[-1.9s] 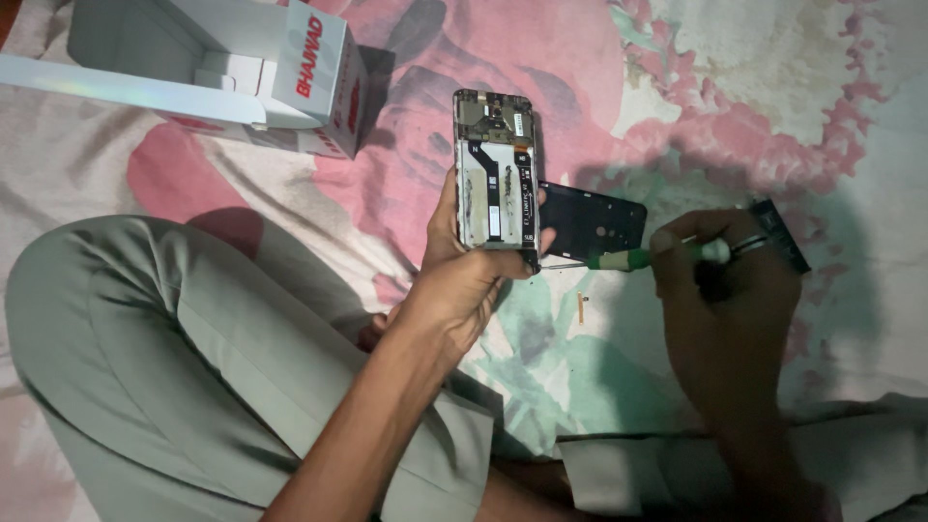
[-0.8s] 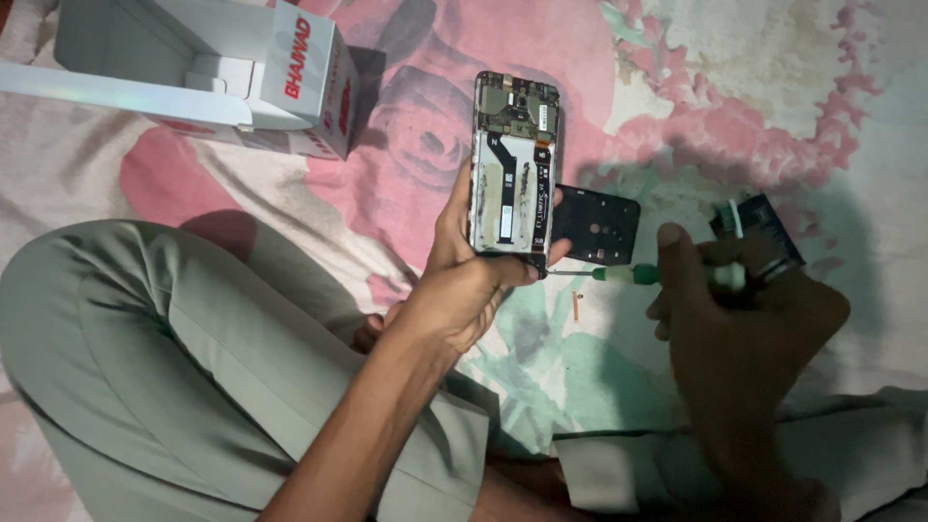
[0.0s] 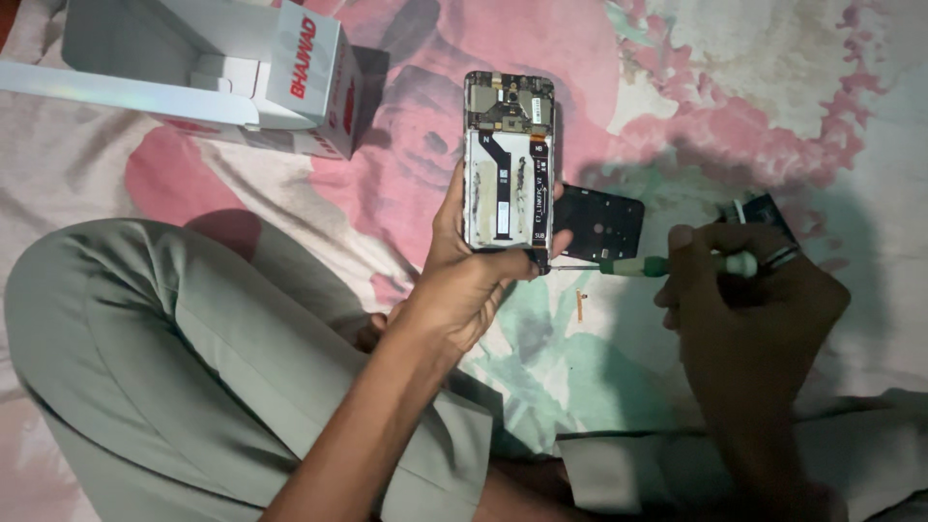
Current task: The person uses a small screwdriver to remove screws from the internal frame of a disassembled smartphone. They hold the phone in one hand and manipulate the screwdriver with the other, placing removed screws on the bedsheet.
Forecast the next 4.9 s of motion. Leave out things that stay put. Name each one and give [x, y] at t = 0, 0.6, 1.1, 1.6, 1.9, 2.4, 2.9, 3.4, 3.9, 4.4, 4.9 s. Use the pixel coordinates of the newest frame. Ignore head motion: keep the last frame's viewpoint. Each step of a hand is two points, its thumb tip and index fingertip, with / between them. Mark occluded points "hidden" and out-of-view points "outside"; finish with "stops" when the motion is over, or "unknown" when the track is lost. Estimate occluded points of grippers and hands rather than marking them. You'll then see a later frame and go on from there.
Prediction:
disassembled smartphone: [509, 171] [502, 169] [496, 174] [474, 172] [483, 172] [487, 179] [471, 178] [480, 173] [481, 165] [459, 141] [474, 159]
small green screwdriver: [654, 267] [635, 273] [623, 273] [572, 268] [585, 273] [605, 281] [592, 271] [603, 266] [572, 266] [566, 246] [559, 260]
left hand: [532, 271]/[504, 138] [520, 270]/[482, 136] [489, 265]/[486, 141] [461, 251]/[467, 140] [475, 247]/[476, 139] [480, 256]/[478, 143] [473, 250]/[471, 147] [476, 242]/[482, 141] [468, 234]/[484, 138] [449, 209]/[465, 113] [465, 225]/[481, 134]
right hand: [678, 232]/[688, 248] [636, 286]/[656, 262] [627, 281]/[656, 255] [592, 260]/[598, 235] [605, 272]/[613, 242] [626, 287]/[633, 243] [609, 251]/[623, 232] [623, 264]/[640, 214] [591, 251]/[605, 226] [570, 239]/[592, 224] [570, 241]/[602, 237]

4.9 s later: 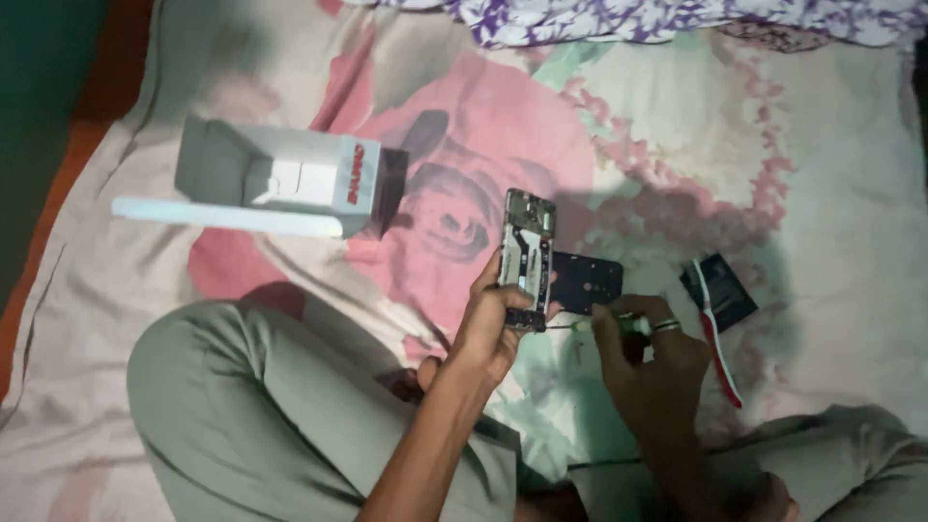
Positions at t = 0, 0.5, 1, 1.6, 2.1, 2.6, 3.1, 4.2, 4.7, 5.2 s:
disassembled smartphone: [526, 260] [532, 269] [526, 265] [494, 263] [501, 262] [518, 262] [528, 263] stops
small green screwdriver: [594, 326] [614, 331] [608, 333] [589, 332] [588, 332] [630, 326] stops
left hand: [526, 304]/[527, 240] [533, 313]/[528, 246] [528, 314]/[520, 245] [507, 295]/[486, 243] [509, 288]/[496, 240] [527, 320]/[507, 237] [538, 328]/[513, 237] stops
right hand: [600, 315]/[619, 311] [618, 322]/[636, 307] [616, 318]/[627, 316] [590, 323]/[599, 320] [598, 324]/[607, 318] [643, 324]/[667, 320] [635, 326]/[669, 319] [633, 321]/[663, 319] [631, 334]/[673, 322] [632, 329]/[674, 320]

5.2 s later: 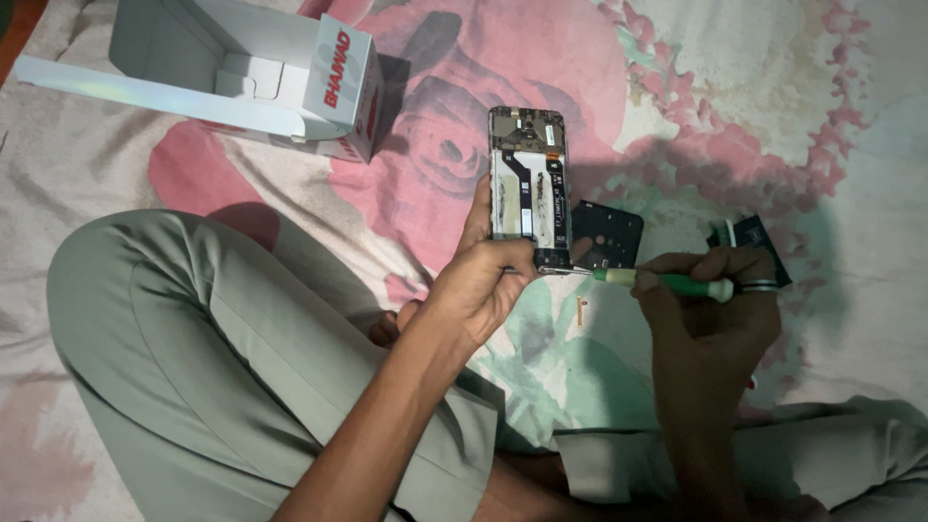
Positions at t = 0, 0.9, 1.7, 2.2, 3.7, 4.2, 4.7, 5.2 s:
disassembled smartphone: [529, 190] [537, 200] [545, 210] [552, 209] [546, 195] [546, 202] [538, 209] [529, 212]
small green screwdriver: [638, 278] [625, 297] [613, 306] [626, 306] [624, 309] [622, 306] [611, 311] [605, 305]
left hand: [529, 269]/[513, 154] [527, 269]/[531, 168] [508, 192]/[557, 196] [546, 294]/[547, 180] [538, 293]/[533, 167] [537, 295]/[540, 172] [533, 298]/[535, 179] [526, 296]/[528, 182]
right hand: [642, 279]/[698, 270] [619, 300]/[673, 284] [624, 301]/[639, 289] [637, 307]/[649, 280] [637, 315]/[644, 265] [636, 311]/[637, 264] [625, 301]/[623, 275] [625, 300]/[619, 256]

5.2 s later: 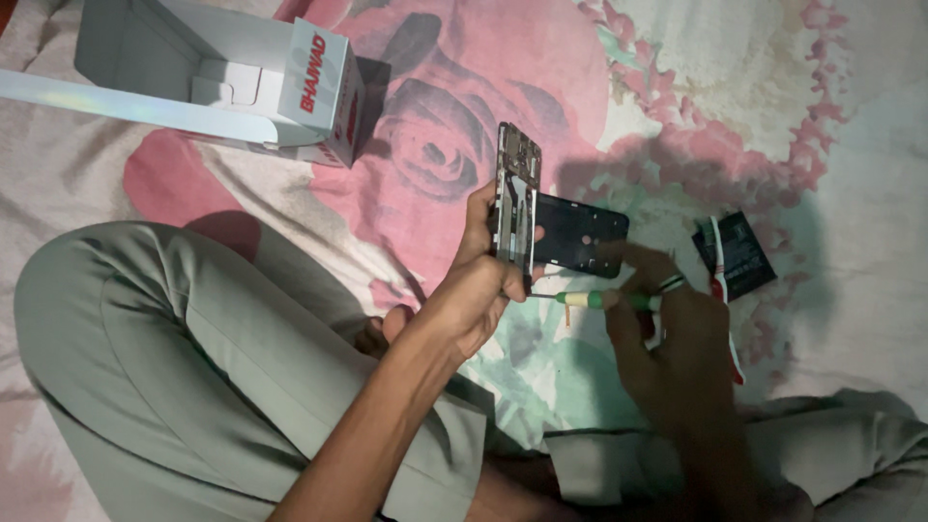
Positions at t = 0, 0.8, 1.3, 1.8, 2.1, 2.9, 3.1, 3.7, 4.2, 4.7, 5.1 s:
disassembled smartphone: [515, 209] [508, 209] [514, 213] [516, 213] [519, 212] [531, 214] [527, 210] [526, 211] [541, 226] [563, 242] [494, 192]
small green screwdriver: [596, 300] [592, 298] [594, 304] [596, 297] [598, 298] [594, 304] [617, 303] [644, 291] [672, 269] [671, 264] [652, 275]
left hand: [515, 295]/[513, 179] [508, 296]/[503, 181] [510, 295]/[511, 187] [509, 289]/[513, 187] [506, 278]/[516, 189] [504, 272]/[519, 186] [502, 268]/[520, 177] [503, 264]/[524, 173] [532, 232]/[521, 165] [557, 240]/[566, 211] [471, 219]/[489, 183]
right hand: [616, 294]/[608, 250] [605, 293]/[600, 269] [604, 289]/[596, 259] [610, 294]/[601, 254] [610, 302]/[604, 253] [607, 296]/[608, 272] [640, 299]/[641, 269] [668, 289]/[681, 255] [689, 284]/[719, 250] [693, 283]/[725, 246] [675, 279]/[685, 249]

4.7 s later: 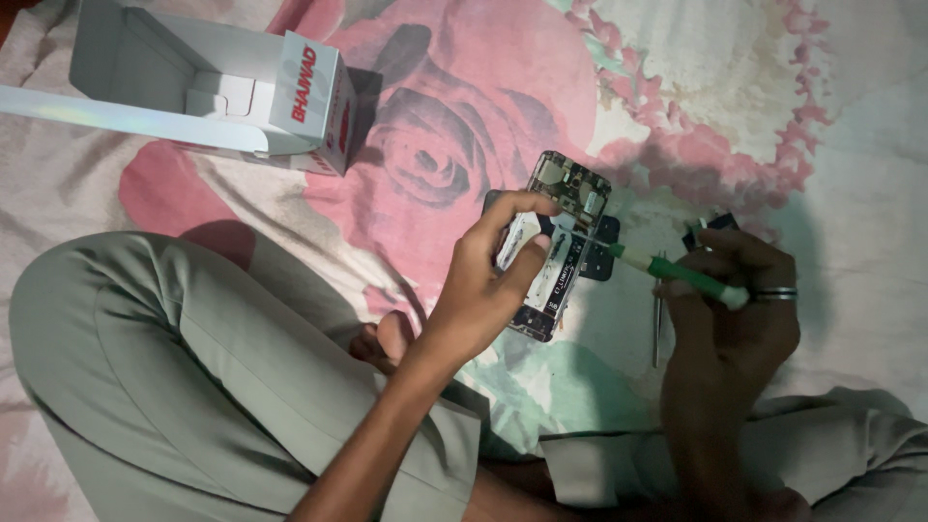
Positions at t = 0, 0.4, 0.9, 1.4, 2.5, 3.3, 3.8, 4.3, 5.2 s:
disassembled smartphone: [548, 245] [480, 197] [446, 238] [433, 245] [445, 238] [471, 191] [472, 193] [470, 190] [489, 205]
small green screwdriver: [655, 265] [638, 276] [617, 291] [615, 286] [662, 273] [660, 280] [631, 289] [630, 292] [614, 304]
left hand: [543, 243]/[551, 214] [459, 224]/[476, 188] [467, 272]/[447, 203] [536, 289]/[531, 279] [460, 260]/[408, 222] [506, 229]/[500, 173] [509, 262]/[510, 160] [508, 258]/[508, 160] [515, 276]/[526, 185]
right hand: [677, 284]/[708, 247] [660, 280]/[669, 250] [639, 291]/[645, 254] [637, 291]/[645, 251] [687, 263]/[681, 266] [680, 286]/[734, 282] [644, 298]/[693, 301] [644, 298]/[689, 301] [596, 308]/[637, 305]

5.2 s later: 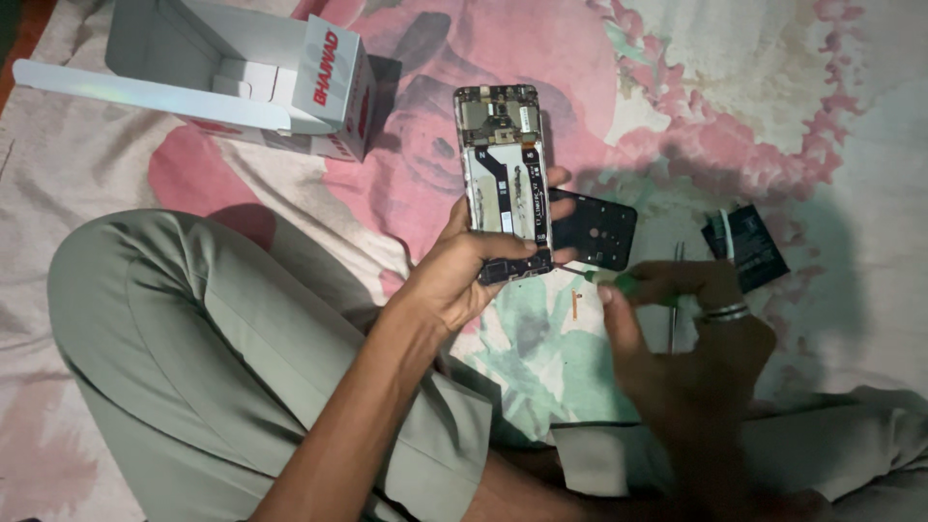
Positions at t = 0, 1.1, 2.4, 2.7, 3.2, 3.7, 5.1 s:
disassembled smartphone: [503, 183] [508, 195] [510, 194] [508, 196] [501, 195] [501, 195] [531, 228]
left hand: [528, 257]/[541, 166] [526, 260]/[541, 179] [527, 262]/[541, 183] [524, 263]/[539, 183] [518, 263]/[535, 178] [522, 263]/[534, 180] [527, 282]/[566, 233]
right hand: [609, 288]/[650, 285] [616, 283]/[663, 276] [618, 286]/[664, 268] [623, 283]/[667, 268] [633, 282]/[680, 258] [625, 287]/[673, 261] [631, 271]/[665, 256]

